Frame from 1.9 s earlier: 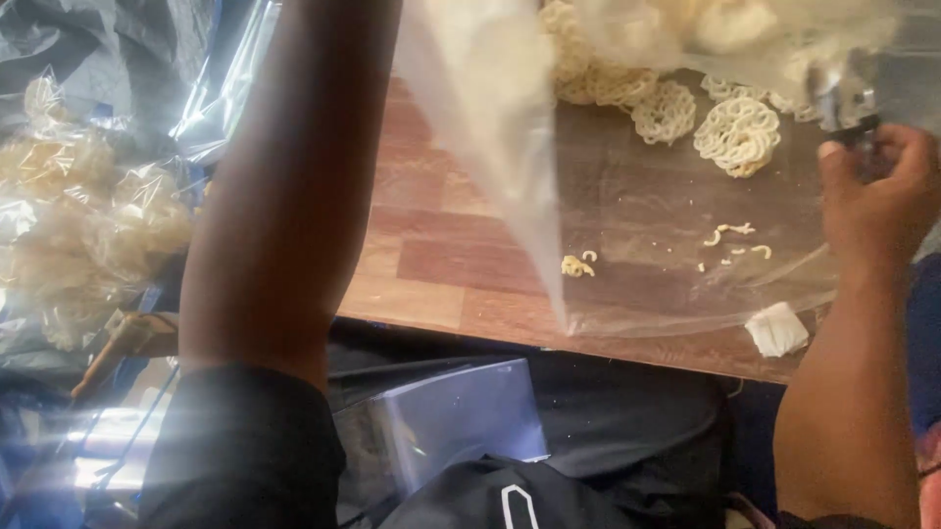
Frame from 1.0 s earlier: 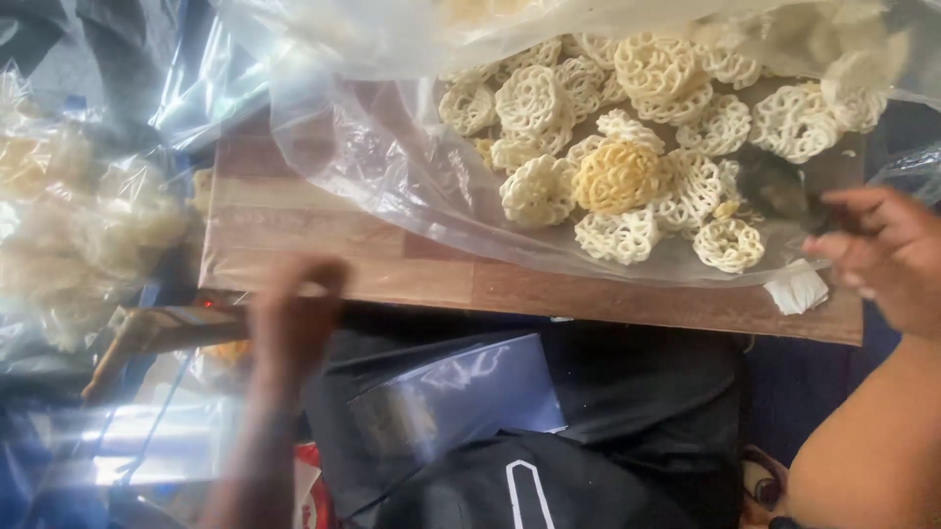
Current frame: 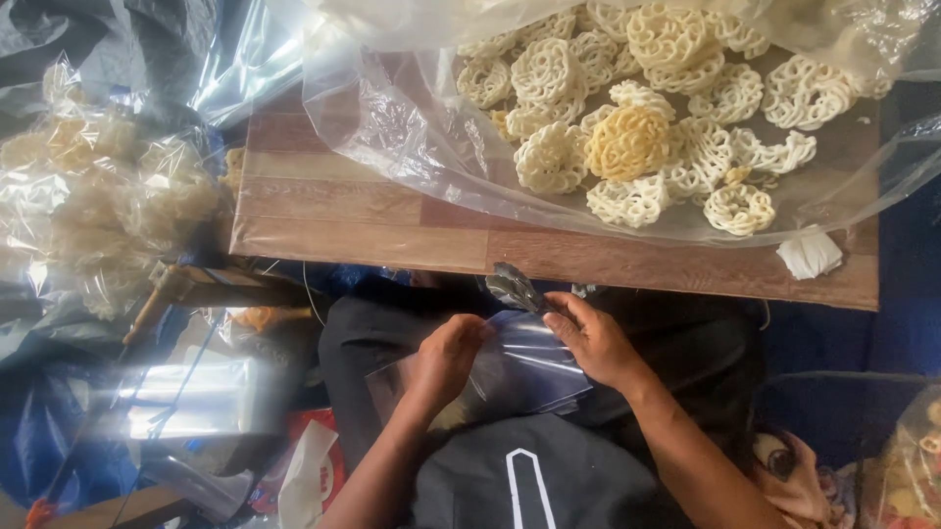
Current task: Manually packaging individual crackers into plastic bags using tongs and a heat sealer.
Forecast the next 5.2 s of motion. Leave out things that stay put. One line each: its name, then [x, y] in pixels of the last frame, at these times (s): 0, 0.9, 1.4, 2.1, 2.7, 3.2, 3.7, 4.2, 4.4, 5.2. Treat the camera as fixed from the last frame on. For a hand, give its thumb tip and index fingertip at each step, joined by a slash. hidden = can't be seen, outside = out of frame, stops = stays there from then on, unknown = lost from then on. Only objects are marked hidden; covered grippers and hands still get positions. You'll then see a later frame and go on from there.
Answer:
metal tongs: [532, 298] [706, 267] [647, 261] [659, 305] [594, 314] [565, 343] [560, 335] [607, 293] [637, 240] [755, 255]
small clear plastic bag: [526, 360] [526, 367] [512, 357] [462, 345] [465, 347] [472, 359] [472, 373] [468, 408] [485, 398] [509, 348]
white lattice cracker: [626, 200] [626, 200] [626, 200] [574, 286] [516, 315] [496, 340] [466, 370] [460, 412] [476, 398] [507, 346]
small cream lattice cracker: [738, 209] [738, 209] [738, 209] [738, 209] [738, 209] [738, 209] [738, 209] [738, 209] [738, 209] [702, 237]
left hand: [484, 336]/[484, 329] [508, 360]/[519, 349] [505, 369]/[511, 365] [469, 313]/[463, 311] [464, 331]/[467, 322] [457, 348]/[479, 329] [447, 353]/[467, 340] [457, 382]/[488, 382] [453, 400]/[492, 396] [490, 379]/[496, 335]
right hand: [547, 319]/[542, 303] [697, 302]/[712, 291] [668, 281]/[661, 297] [714, 341]/[700, 313] [650, 342]/[645, 310] [624, 365]/[609, 330] [621, 377]/[610, 325] [658, 330]/[646, 308] [685, 266]/[667, 272] [792, 281]/[790, 294]

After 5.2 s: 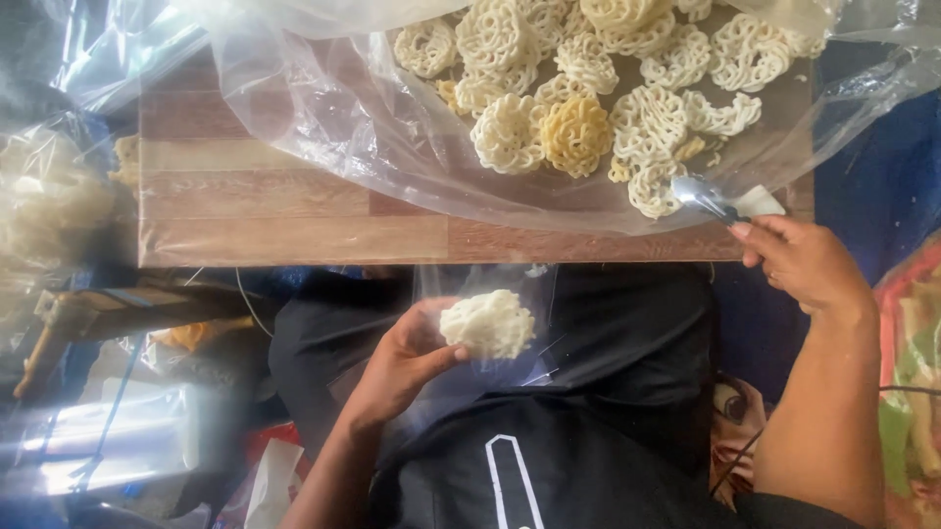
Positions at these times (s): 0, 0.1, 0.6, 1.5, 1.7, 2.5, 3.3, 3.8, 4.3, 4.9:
metal tongs: [715, 206] [706, 199] [627, 227] [534, 327] [560, 294] [549, 183] [487, 185] hidden hidden hidden
small clear plastic bag: [485, 323] [481, 311] [484, 299] [484, 341] [460, 348] [385, 348] [315, 350] [160, 418] [125, 462] [129, 450]
white lattice cracker: [487, 325] [483, 312] [488, 299] [485, 367] [453, 384] [402, 377] [341, 365] [210, 409] [163, 458] [169, 449]
small cream lattice cracker: [659, 188] [655, 182] [539, 227] [482, 330] [456, 343] [372, 339] [308, 343] [167, 410] [130, 460] [129, 452]
left hand: [463, 356]/[464, 308] [462, 342]/[462, 293] [466, 330]/[461, 268] [466, 391]/[466, 309] [429, 397]/[438, 314] [347, 347]/[361, 317] [258, 347]/[257, 324] [104, 459]/[115, 444] [72, 528]/[57, 524] [64, 525]/[46, 518]
right hand: [744, 229]/[739, 241] [745, 227]/[739, 231] [673, 257]/[662, 227] [573, 343]/[560, 297] [609, 318]/[587, 266] [575, 206]/[587, 168] [316, 318]/[311, 302] [116, 353]/[134, 374] [116, 406]/[97, 401] [95, 392]/[113, 368]

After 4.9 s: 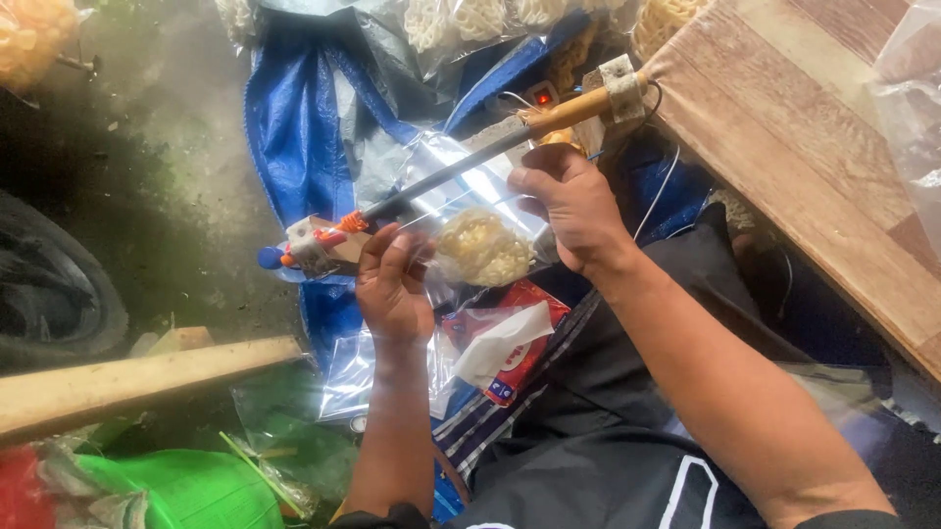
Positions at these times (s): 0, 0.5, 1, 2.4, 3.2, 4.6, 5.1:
small clear plastic bag: hidden hidden hidden [836, 439] [884, 472] [912, 443] [915, 455]
white lattice cracker: outside outside outside outside outside outside [874, 398]
left hand: [399, 243]/[394, 227] [397, 227]/[385, 226] [396, 224]/[384, 230] [857, 411]/[862, 389] [863, 437]/[860, 433] [925, 402]/[883, 421] [913, 438]/[896, 414]
right hand: [510, 173]/[524, 164] [516, 152]/[545, 150] [512, 156]/[542, 156] outside outside outside outside

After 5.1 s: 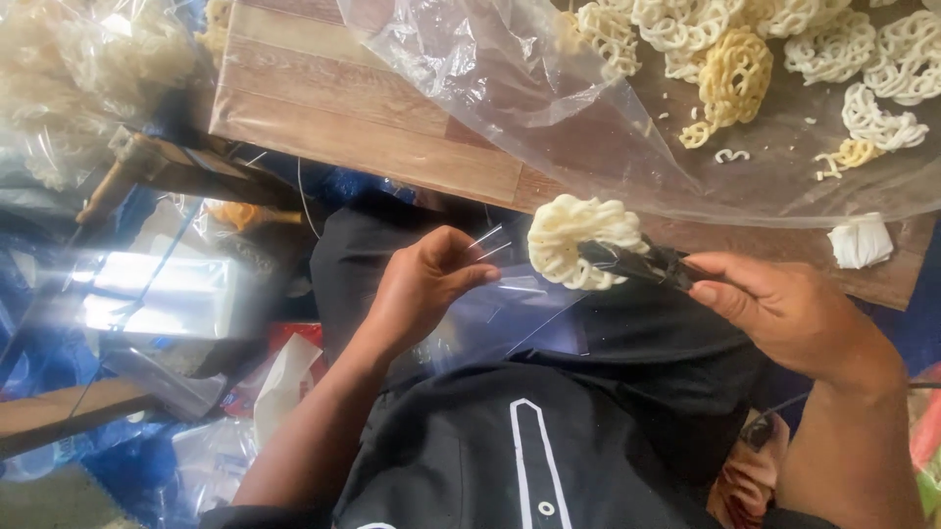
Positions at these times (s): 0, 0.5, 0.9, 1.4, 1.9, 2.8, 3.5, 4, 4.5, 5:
metal tongs: [647, 264] [610, 307] [591, 326] outside [884, 170] [639, 303] [679, 118] [680, 102] [679, 237] [622, 277]
small clear plastic bag: [507, 287] [527, 295] [515, 326] [508, 346] [514, 289] [548, 297] [516, 305] [495, 285] [501, 266] [507, 287]
white lattice cracker: [584, 241] [549, 295] [511, 335] [521, 355] [522, 295] [537, 313] [520, 336] [494, 314] [496, 284] [493, 305]
broken white lattice cracker: [882, 122] [882, 122] [882, 122] [882, 122] [810, 132] [562, 290] [515, 294] [493, 274] [498, 250] [507, 278]
cream lattice cracker: [606, 38] [606, 38] [606, 38] [606, 38] [606, 38] [606, 38] [606, 38] [626, 33] [577, 190] [523, 241]
left hand: [497, 277]/[484, 266] [516, 296]/[521, 267] [495, 296]/[510, 280] [482, 377]/[508, 330] [497, 330]/[508, 261] [517, 339]/[543, 259] [512, 345]/[519, 272] [487, 319]/[494, 252] [494, 299]/[493, 222] [506, 307]/[494, 235]
right hand: [706, 294]/[695, 264] [663, 330]/[652, 301] [648, 341]/[623, 309] outside/[922, 224] [901, 218]/[878, 215] [699, 352]/[686, 305] [706, 144]/[691, 159] [710, 130]/[691, 139] [716, 287]/[728, 248] [666, 322]/[681, 273]

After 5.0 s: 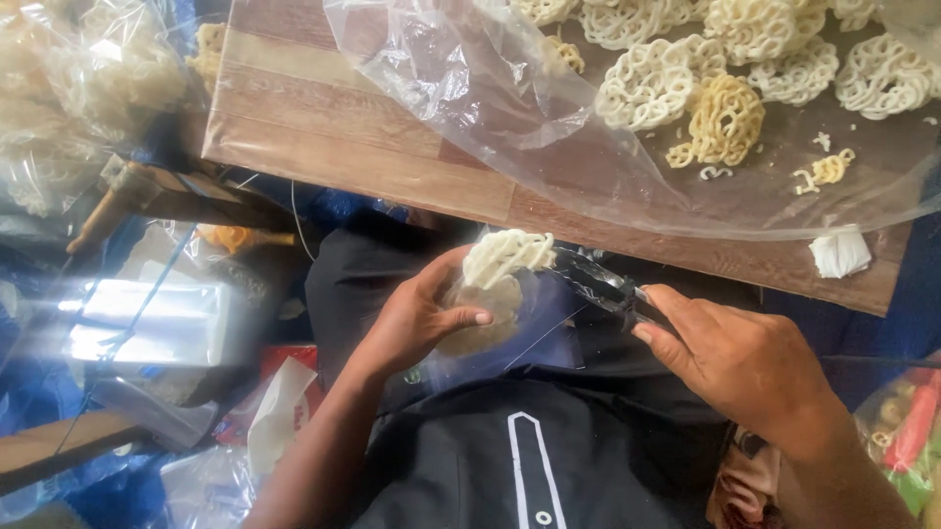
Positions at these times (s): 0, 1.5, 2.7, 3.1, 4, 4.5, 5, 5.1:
metal tongs: [606, 289] [766, 221] stops
small clear plastic bag: [493, 301] [404, 300] [129, 366] [126, 369] [140, 369] [124, 367] [329, 369] [351, 379]
white lattice cracker: [479, 320] [412, 324] [139, 370] [140, 380] [160, 377] [140, 375] [336, 381] [357, 395]
broken white lattice cracker: [493, 292] [411, 298] [159, 354] [148, 366] [156, 367] [138, 364] [331, 367] [355, 376]
cream lattice cracker: [509, 256] [385, 283] [114, 362] [107, 369] [115, 368] [105, 363] [258, 380] [303, 379]
left hand: [492, 321]/[478, 250] [352, 262]/[357, 240] [94, 421]/[58, 408] [54, 426]/[47, 412] [52, 419]/[39, 426] [27, 425]/[15, 436] [312, 435]/[306, 351] [324, 414]/[331, 348]
right hand: [648, 333]/[661, 284] [408, 246]/[408, 220] [154, 311]/[119, 297] [114, 295]/[107, 286] [105, 288]/[125, 275] [86, 286]/[110, 270] [278, 285]/[274, 267] [361, 270]/[356, 253]

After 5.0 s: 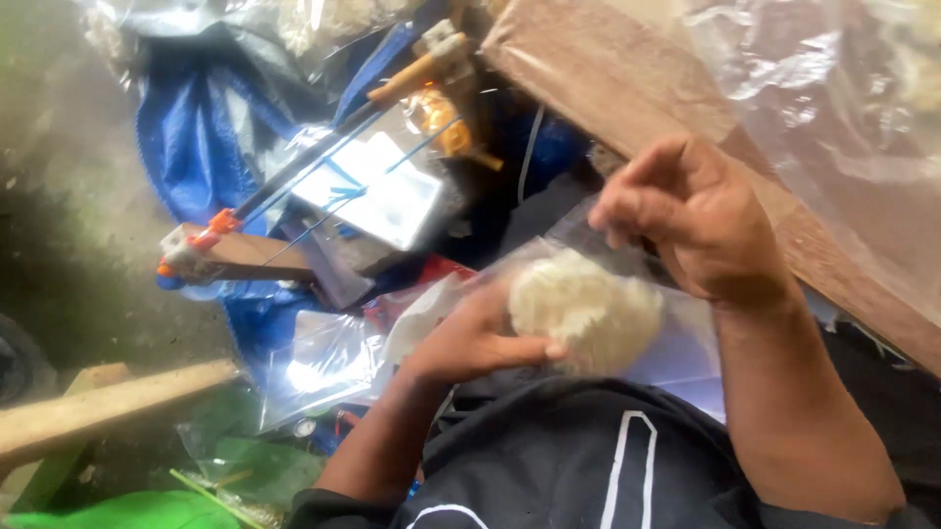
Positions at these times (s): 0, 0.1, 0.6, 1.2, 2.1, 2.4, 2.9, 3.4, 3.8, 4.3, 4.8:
small clear plastic bag: [585, 306] [589, 324] hidden hidden hidden hidden hidden hidden hidden hidden hidden
small clear plastic bag: hidden hidden [719, 339] [724, 349] [778, 357] [784, 352] [785, 343] [781, 334] [775, 338] [776, 336] [759, 342]
white lattice cracker: [588, 320] [589, 342] hidden hidden hidden hidden hidden hidden hidden hidden hidden
broken white lattice cracker: [579, 304] [586, 323] hidden hidden hidden hidden hidden hidden hidden hidden hidden
cream lattice cracker: [562, 288] [582, 304] hidden hidden hidden hidden hidden hidden hidden hidden hidden
large white lattice cracker: outside outside outside outside outside outside outside outside outside outside [876, 342]
left hand: [550, 359]/[559, 276] [558, 344]/[572, 283] [692, 278]/[699, 241] [755, 331]/[758, 321] [755, 329]/[749, 328] [765, 316]/[758, 321] [769, 299]/[765, 300] [766, 287]/[759, 286] [785, 292]/[776, 283] [805, 326]/[790, 302] [782, 321]/[798, 311]
right hand: [628, 205]/[631, 186] [667, 226]/[662, 205] [877, 290]/[876, 278] [787, 357]/[820, 318] outside outside outside outside outside outside outside

